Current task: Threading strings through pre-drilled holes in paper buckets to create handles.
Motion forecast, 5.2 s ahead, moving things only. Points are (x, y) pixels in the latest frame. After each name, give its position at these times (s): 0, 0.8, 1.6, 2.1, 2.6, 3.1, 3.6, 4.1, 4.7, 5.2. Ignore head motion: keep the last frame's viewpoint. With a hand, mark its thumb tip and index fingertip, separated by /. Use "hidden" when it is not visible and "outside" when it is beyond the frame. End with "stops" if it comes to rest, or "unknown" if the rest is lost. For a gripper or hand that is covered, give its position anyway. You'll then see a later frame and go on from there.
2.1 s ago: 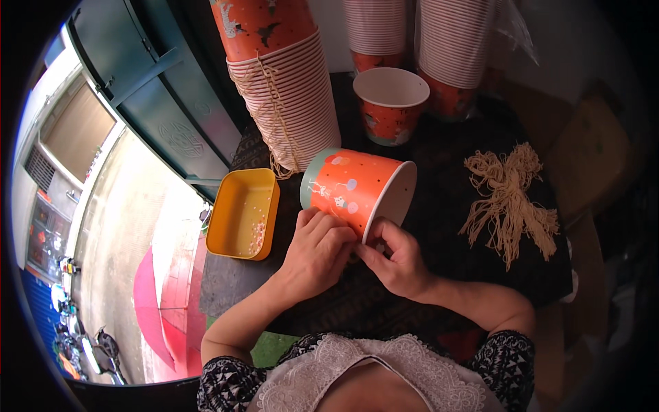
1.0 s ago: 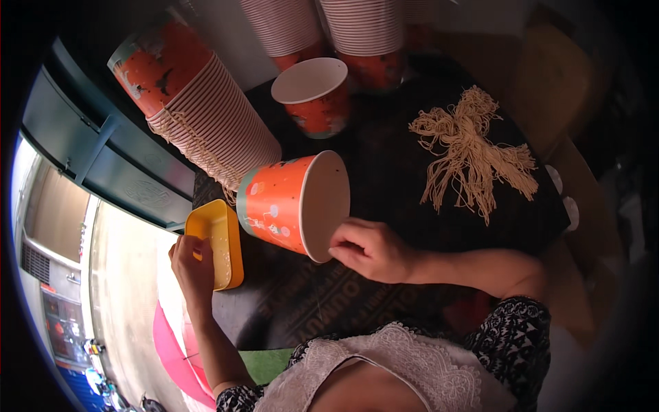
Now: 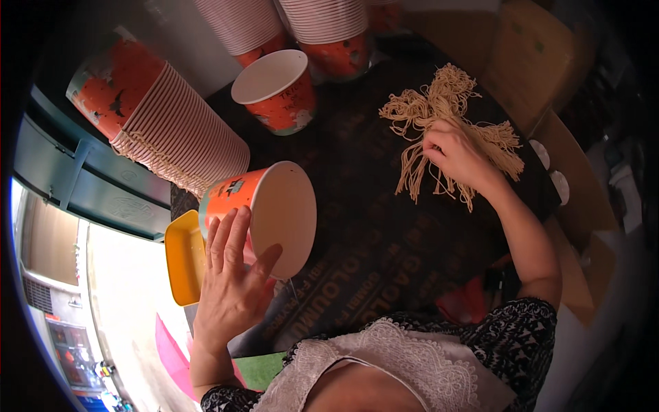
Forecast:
orange paper bucket: (262, 214) (254, 193) (256, 190) (249, 187) (252, 190) (252, 190) (252, 190) (252, 190) (252, 190) (251, 197)
single beige string: hidden hidden hidden (405, 212) (382, 250) (398, 214) (361, 226) (362, 224) (371, 230) (383, 220)
left hand: (263, 280)/(275, 249) (245, 246)/(245, 239) (236, 244)/(225, 239) (241, 239)/(222, 226) (249, 257)/(246, 245) (251, 266)/(251, 255) (255, 263)/(269, 266) (283, 259)/(288, 282) (264, 267)/(263, 269) (252, 243)/(247, 241)
right hand: (429, 150)/(434, 149) (447, 188)/(449, 188) (448, 204)/(459, 200) (384, 263)/(390, 260) (349, 210)/(353, 210) (366, 264)/(371, 258) (303, 260)/(311, 260) (302, 264)/(307, 258) (300, 265)/(307, 265) (309, 238)/(319, 239)

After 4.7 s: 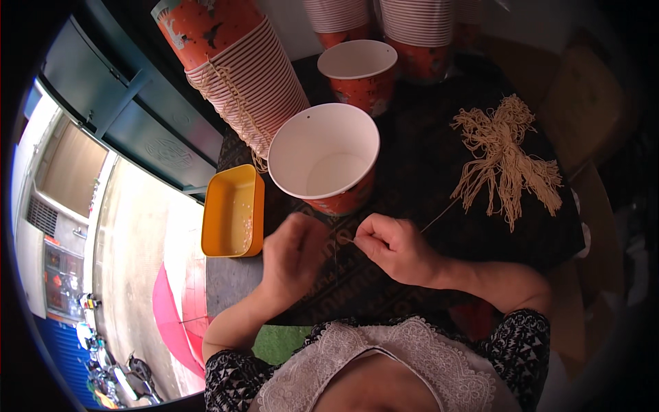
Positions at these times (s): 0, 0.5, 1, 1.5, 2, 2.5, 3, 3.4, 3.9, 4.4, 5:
orange paper bucket: (324, 159) (321, 165) (321, 167) (322, 167) (322, 162) (322, 162) (317, 164) (304, 154) (309, 149) (310, 152) (322, 136)
single beige string: (432, 221) (447, 214) (446, 214) (444, 213) (437, 212) (434, 212) (439, 205) (351, 148) (355, 137) (358, 139) (362, 145)
left hand: (321, 233)/(321, 235) (316, 207)/(313, 203) (314, 213)/(309, 198) (311, 208)/(308, 196) (338, 193)/(354, 175) (348, 195)/(342, 199) (340, 191)/(337, 190) (342, 157)/(333, 162) (349, 146)/(348, 152) (350, 143)/(353, 150) (371, 155)/(368, 155)
right hand: (358, 240)/(363, 242) (376, 215)/(383, 219) (374, 208)/(381, 214) (369, 205)/(376, 209) (365, 199)/(364, 199) (363, 197)/(364, 197) (366, 186)/(365, 173) (351, 144)/(348, 138) (354, 142)/(348, 137) (363, 135)/(354, 121) (381, 146)/(372, 149)

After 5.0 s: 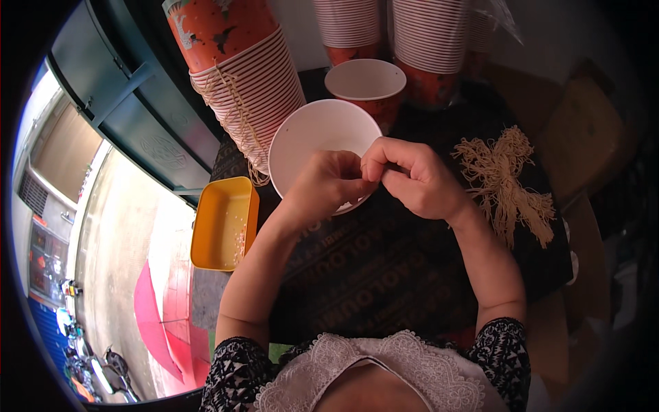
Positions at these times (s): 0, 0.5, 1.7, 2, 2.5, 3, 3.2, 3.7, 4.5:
orange paper bucket: (323, 157) (317, 175) stops
single beige string: (364, 171) (359, 168) (360, 162) (351, 165) (353, 171) (360, 159) (359, 162) stops
left hand: (373, 182)/(369, 181) (354, 185)/(349, 185) (358, 186)/(356, 180) (349, 177)/(349, 177) (354, 187)/(350, 182) (357, 191)/(354, 181) (355, 189)/(352, 179) (352, 186)/(349, 177) (349, 187)/(348, 177)
right hand: (384, 174)/(376, 177) (379, 170)/(371, 171) (370, 179)/(371, 178) (362, 187)/(367, 183) (368, 170)/(367, 166) (371, 170)/(361, 164) (368, 187)/(362, 179) (363, 186)/(362, 180) (362, 186)/(361, 178)

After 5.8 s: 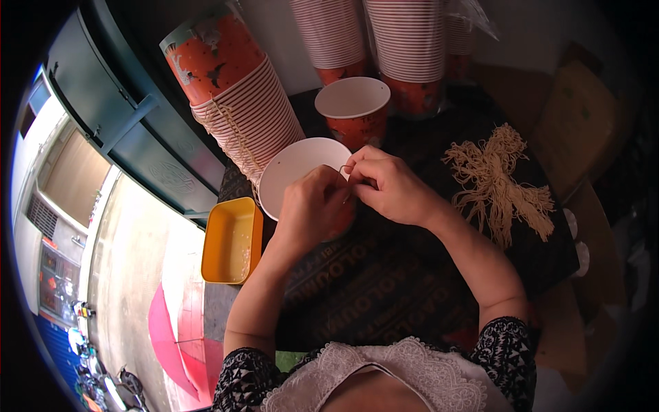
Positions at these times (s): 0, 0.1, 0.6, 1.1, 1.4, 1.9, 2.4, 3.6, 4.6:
single beige string: (345, 173) (342, 171) (339, 177) (336, 181) (337, 190) (342, 195) (342, 193) (337, 192) (346, 194)
left hand: (345, 192)/(339, 185) (343, 191)/(338, 184) (329, 186)/(328, 185) (324, 185)/(320, 183) (320, 191)/(316, 185) (328, 200)/(327, 197) (335, 196)/(332, 189) (329, 188)/(331, 184) (331, 196)/(329, 194)
right hand: (354, 188)/(351, 183) (355, 186)/(355, 183) (360, 201)/(359, 197) (353, 197)/(350, 193) (351, 187)/(348, 182) (347, 185)/(348, 186) (346, 186)/(347, 183) (345, 192)/(341, 193) (359, 185)/(357, 188)

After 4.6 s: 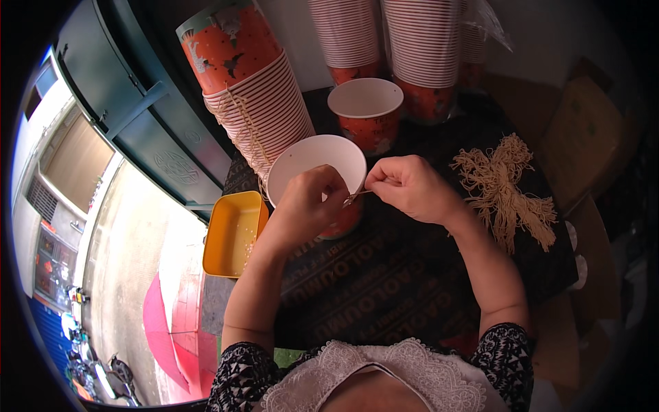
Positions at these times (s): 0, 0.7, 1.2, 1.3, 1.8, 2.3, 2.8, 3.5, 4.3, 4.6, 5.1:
orange paper bucket: (316, 183) (318, 184) (321, 182) (323, 182) (330, 199) (324, 210) (321, 202) (323, 220) (306, 217) (306, 203) (319, 199)
single beige string: (357, 194) (361, 204) (358, 209) (366, 204) (403, 230) (371, 224) (366, 239) (386, 245) (366, 211) (383, 218) (373, 232)
left hand: (342, 195)/(340, 192) (337, 196)/(336, 194) (341, 198)/(340, 196) (344, 199)/(343, 198) (357, 247)/(360, 236) (353, 269)/(355, 247) (349, 260)/(352, 234) (369, 276)/(373, 251) (341, 262)/(333, 246) (342, 244)/(336, 231) (390, 266)/(389, 237)
right hand: (371, 185)/(369, 189) (395, 205)/(390, 210) (388, 219)/(380, 227) (384, 207)/(379, 216) (377, 199)/(384, 212) (374, 218)/(385, 229) (358, 278)/(362, 276) (368, 203)/(375, 203) (361, 186)/(367, 162) (403, 184)/(394, 189) (413, 183)/(389, 193)

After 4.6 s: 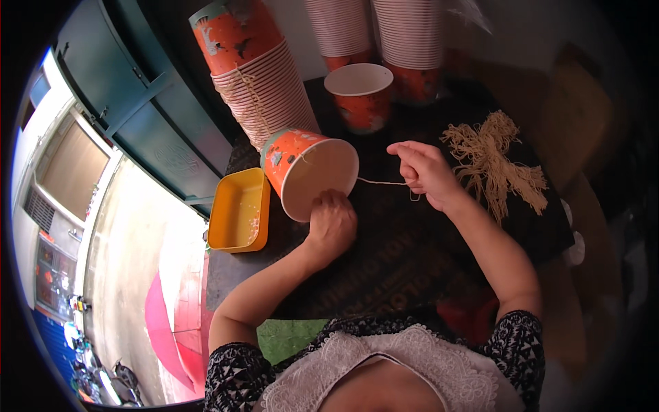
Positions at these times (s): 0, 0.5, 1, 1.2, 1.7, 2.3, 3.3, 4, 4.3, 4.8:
orange paper bucket: (309, 174) (322, 166) (322, 166) (322, 166) (322, 166) (322, 166) (323, 163) (322, 162) (332, 186) (325, 191)
single beige string: (381, 182) (373, 193) (382, 193) (377, 196) (383, 192) (366, 198) (395, 170) (419, 121) (402, 134) (377, 205)
left hand: (344, 215)/(337, 204) (391, 228)/(388, 201) (371, 252)/(374, 250) (380, 237)/(381, 217) (375, 242)/(380, 251) (372, 237)/(370, 238) (318, 221)/(319, 206) (308, 216)/(310, 208) (298, 216)/(302, 213) (319, 234)/(319, 231)
right hand: (398, 149)/(390, 155) (406, 146)/(385, 156) (409, 155)/(394, 167) (401, 154)/(384, 167) (408, 159)/(395, 169) (365, 219)/(365, 218) (438, 138)/(435, 143) (495, 100)/(486, 99) (477, 107)/(470, 104) (390, 205)/(393, 204)

